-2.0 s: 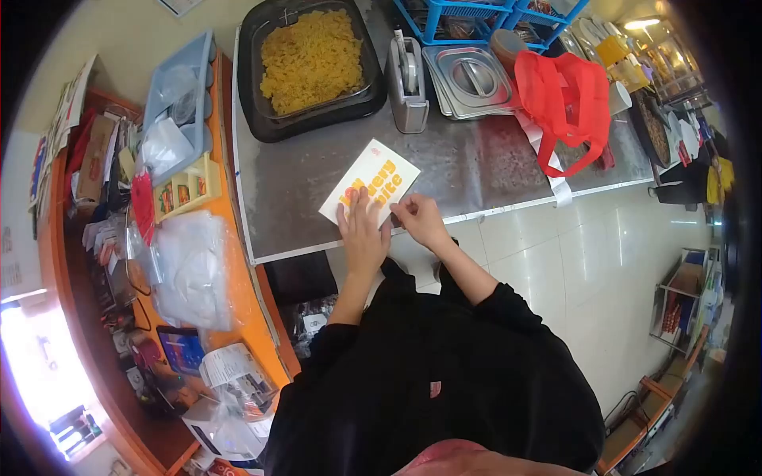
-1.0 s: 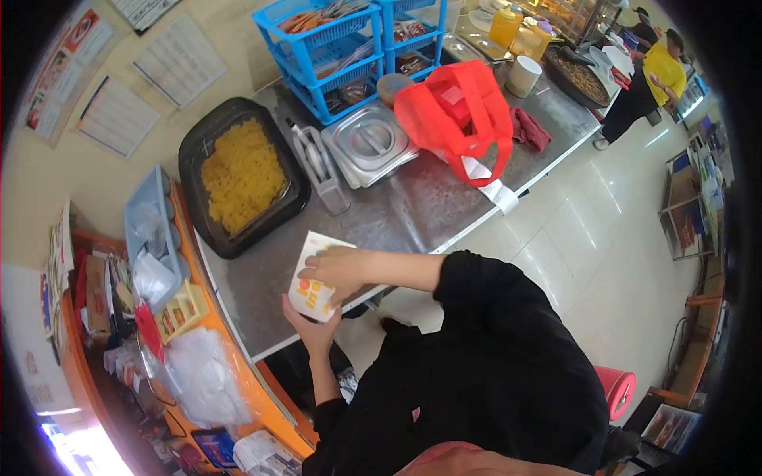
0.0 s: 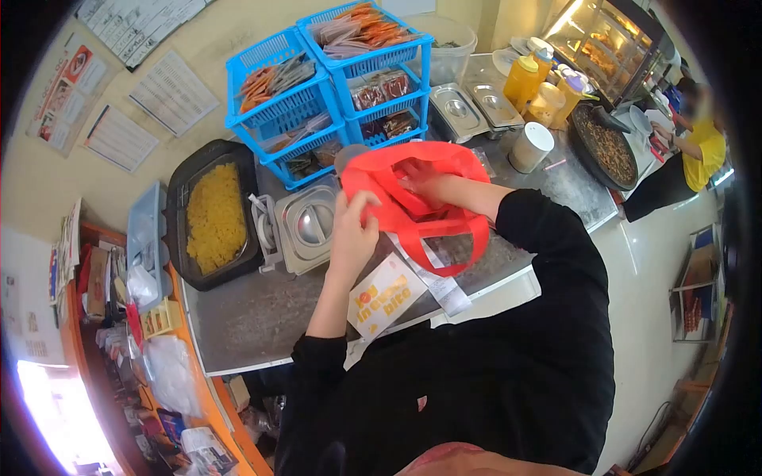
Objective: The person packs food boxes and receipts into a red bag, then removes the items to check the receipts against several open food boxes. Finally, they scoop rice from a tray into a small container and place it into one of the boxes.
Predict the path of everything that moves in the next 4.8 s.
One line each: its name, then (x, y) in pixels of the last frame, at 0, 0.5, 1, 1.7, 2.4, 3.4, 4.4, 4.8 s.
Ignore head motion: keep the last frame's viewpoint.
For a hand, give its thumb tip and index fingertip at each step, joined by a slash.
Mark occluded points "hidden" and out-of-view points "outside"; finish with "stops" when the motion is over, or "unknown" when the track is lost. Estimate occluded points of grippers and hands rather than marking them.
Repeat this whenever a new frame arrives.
white food box with orange lettering: (385, 296) (385, 296) (385, 296) (385, 296) (385, 296) (355, 297) (397, 206) hidden
red food box with white label: (411, 190) (437, 190) (406, 194) (446, 232) (491, 250) hidden (493, 256) (493, 256)
red fabric bag with handles: (413, 190) (405, 217) (457, 242) (422, 280) (430, 226) (456, 179) (411, 196) (421, 215)
left hand: (370, 222)/(367, 193) (369, 233)/(373, 180) (415, 239)/(379, 167) (433, 286)/(389, 204) (415, 143)/(385, 138) (373, 200)/(381, 173) (374, 227)/(361, 162) (436, 216)/(433, 207)
right hand: (429, 202)/(403, 177) (474, 198)/(421, 146) (438, 212)/(374, 132) (474, 281)/(432, 149) (483, 267)/(490, 227) (422, 369)/(362, 219) (409, 199)/(396, 179) (440, 211)/(432, 203)

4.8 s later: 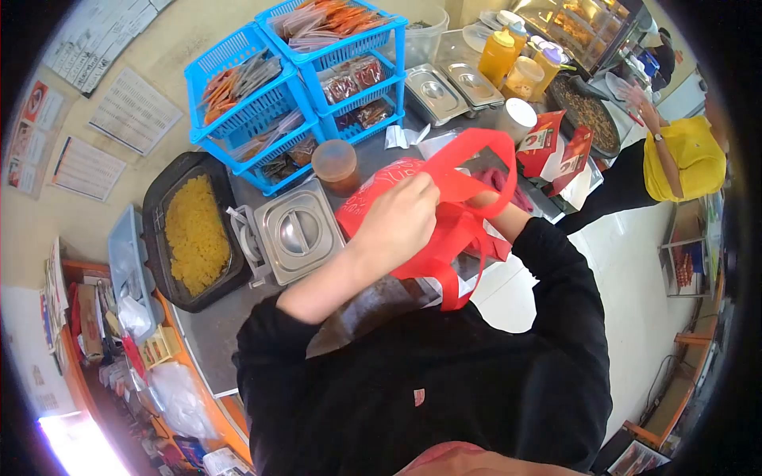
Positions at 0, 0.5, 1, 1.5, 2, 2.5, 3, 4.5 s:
red food box with white label: (495, 246) (495, 246) (495, 246) (495, 246) (473, 246) (497, 219) (377, 207) (426, 251)
red fabric bag with handles: (417, 214) (405, 202) (402, 200) (416, 196) (428, 202) (405, 220) (399, 214) (439, 246)
left hand: (432, 214)/(428, 205) (409, 197)/(409, 163) (407, 193)/(409, 165) (353, 199)/(372, 172) (385, 220)/(382, 195) (358, 251)/(352, 190) (336, 237)/(338, 188) (415, 173)/(419, 199)
right hand: (428, 199)/(418, 192) (417, 209)/(406, 202) (425, 221)/(406, 211) (516, 222)/(509, 199) (483, 262)/(476, 222) (512, 261)/(518, 168) (379, 171)/(371, 173) (489, 186)/(483, 136)

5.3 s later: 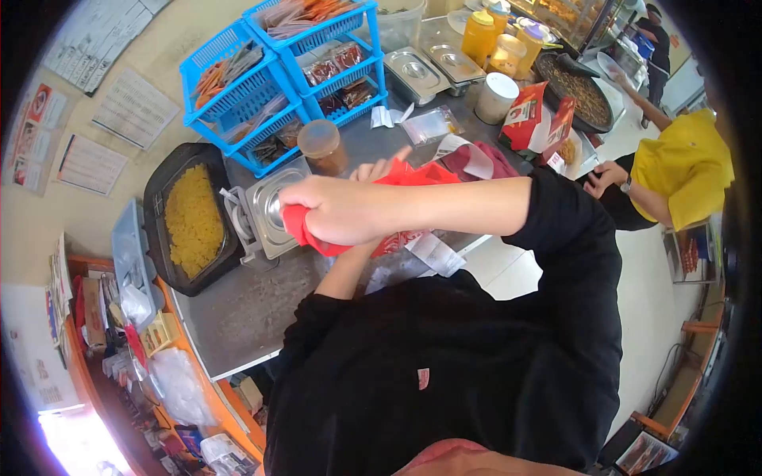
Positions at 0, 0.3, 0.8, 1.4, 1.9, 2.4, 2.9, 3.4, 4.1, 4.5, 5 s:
red fabric bag with handles: (387, 208) (395, 196) (406, 217) (398, 214) (347, 287) (319, 297) (302, 306) (285, 319) (287, 327) stops
long white strip of order labels: (433, 253) (433, 253) (430, 248) (426, 241) (394, 185) (380, 190) (371, 201) (369, 196) (364, 200) (363, 201) (377, 198)
wide printed paper receipt: (462, 154) (468, 165) (476, 181) (459, 174) (428, 207) (359, 241) (331, 253) (306, 257) (315, 259) stops
left hand: (420, 193)/(400, 143) (411, 196)/(414, 184) (417, 204)/(413, 178) (403, 183)/(399, 180) (339, 272)/(331, 295) (317, 290)/(310, 297) (284, 301)/(283, 310) (250, 313)/(225, 318) (383, 300)/(354, 281) (380, 252)/(351, 240) (389, 258)/(375, 244)
right hand: (314, 217)/(295, 226) (395, 155)/(354, 125) (417, 193)/(418, 184) (431, 257)/(428, 242) (405, 201)/(410, 173) (381, 188)/(378, 165) (358, 175)/(349, 159) (394, 188)/(397, 179) (368, 183)/(383, 161) (363, 175)/(373, 154) (380, 157)/(379, 153)

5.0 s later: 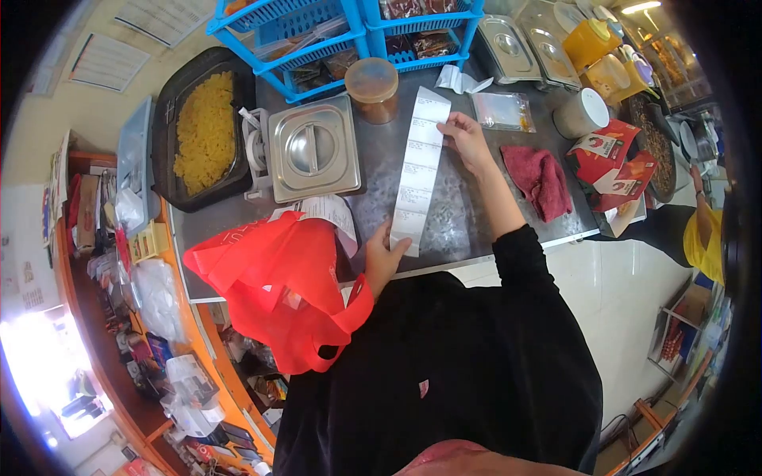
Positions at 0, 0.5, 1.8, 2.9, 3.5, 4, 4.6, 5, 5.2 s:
red fabric bag with handles: (276, 283) (276, 283) (278, 260) (259, 265) (277, 262) (231, 282) (188, 290) (207, 287) (201, 292)
long white strip of order labels: (419, 170) (435, 189) (338, 264) (220, 325) (207, 340) (145, 329) (165, 234) (187, 234) (187, 234)
wide printed paper receipt: (327, 215) (327, 215) hidden (331, 254) (313, 204) (231, 235) hidden hidden hidden
left hand: (409, 240)/(399, 218) (412, 264)/(416, 248) (306, 358)/(302, 361) (256, 299)/(221, 281) (261, 270)/(248, 257) (201, 286)/(192, 274) (157, 310)/(148, 298) (173, 305)/(170, 294) (167, 307)/(168, 301)
right hand: (438, 126)/(439, 121) (459, 151)/(460, 145) (279, 261)/(272, 232) (168, 325)/(162, 315) (173, 347)/(173, 343) (120, 327)/(120, 325) (148, 227)/(153, 218) (151, 233)/(153, 231) (158, 240)/(158, 234)

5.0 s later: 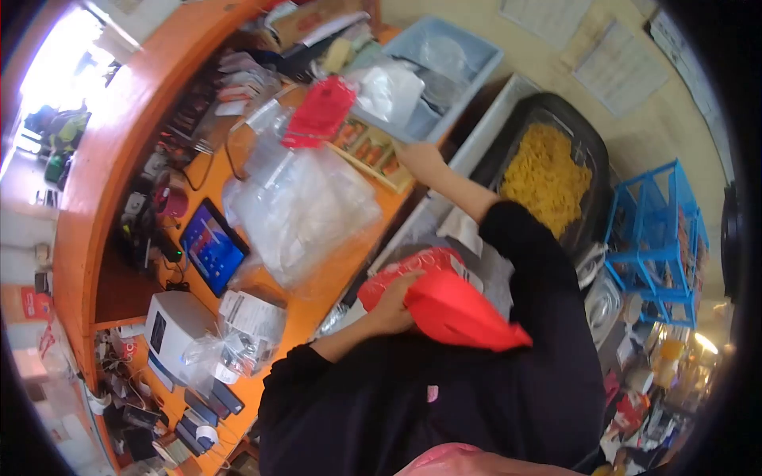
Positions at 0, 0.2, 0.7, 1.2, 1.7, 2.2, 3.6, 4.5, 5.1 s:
red fabric bag with handles: (423, 292) (421, 292) (424, 296) (432, 292) (434, 299) (416, 311) (427, 274) (427, 263) (428, 262)
wide printed paper receipt: hidden hidden (492, 311) (484, 298) (483, 307) hidden hidden (477, 270) (478, 273)
thin plastic tie: hidden hidden (402, 142) (497, 217) (479, 285) (477, 292) (426, 298) (422, 261) (418, 262)
left hand: (428, 305)/(430, 286) (436, 310)/(437, 301) (432, 290)/(439, 277) (415, 256)/(423, 275) (443, 280)/(440, 264) (447, 294)/(430, 261) (421, 285)/(415, 271) (412, 262)/(401, 265) (410, 264)/(393, 266)
right hand: (406, 160)/(410, 161) (390, 167)/(396, 162) (405, 143)/(408, 144) (516, 215)/(513, 210) (485, 291)/(487, 288) (486, 293)/(482, 285) (426, 292)/(435, 295) (424, 265)/(432, 265) (423, 269)/(426, 264)

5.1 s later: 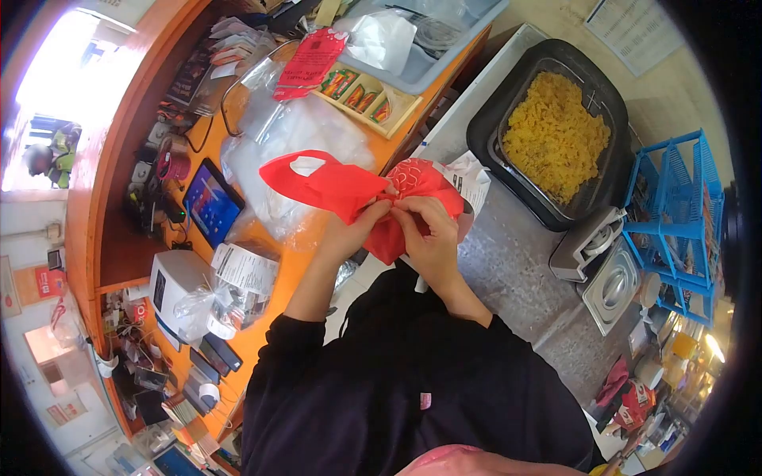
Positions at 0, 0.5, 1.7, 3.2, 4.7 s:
red fabric bag with handles: (405, 205) (402, 203) (413, 230) (440, 219) (392, 233)
wide printed paper receipt: (464, 220) (465, 216) hidden (472, 268) (436, 232)
left hand: (387, 207)/(365, 209) (385, 201)/(387, 192) (404, 226)/(390, 235) (449, 265)/(467, 254) (371, 236)/(354, 219)
right hand: (399, 213)/(401, 207) (399, 212)/(400, 205) (444, 185)/(446, 168) (586, 277)/(599, 274) (486, 195)/(468, 171)

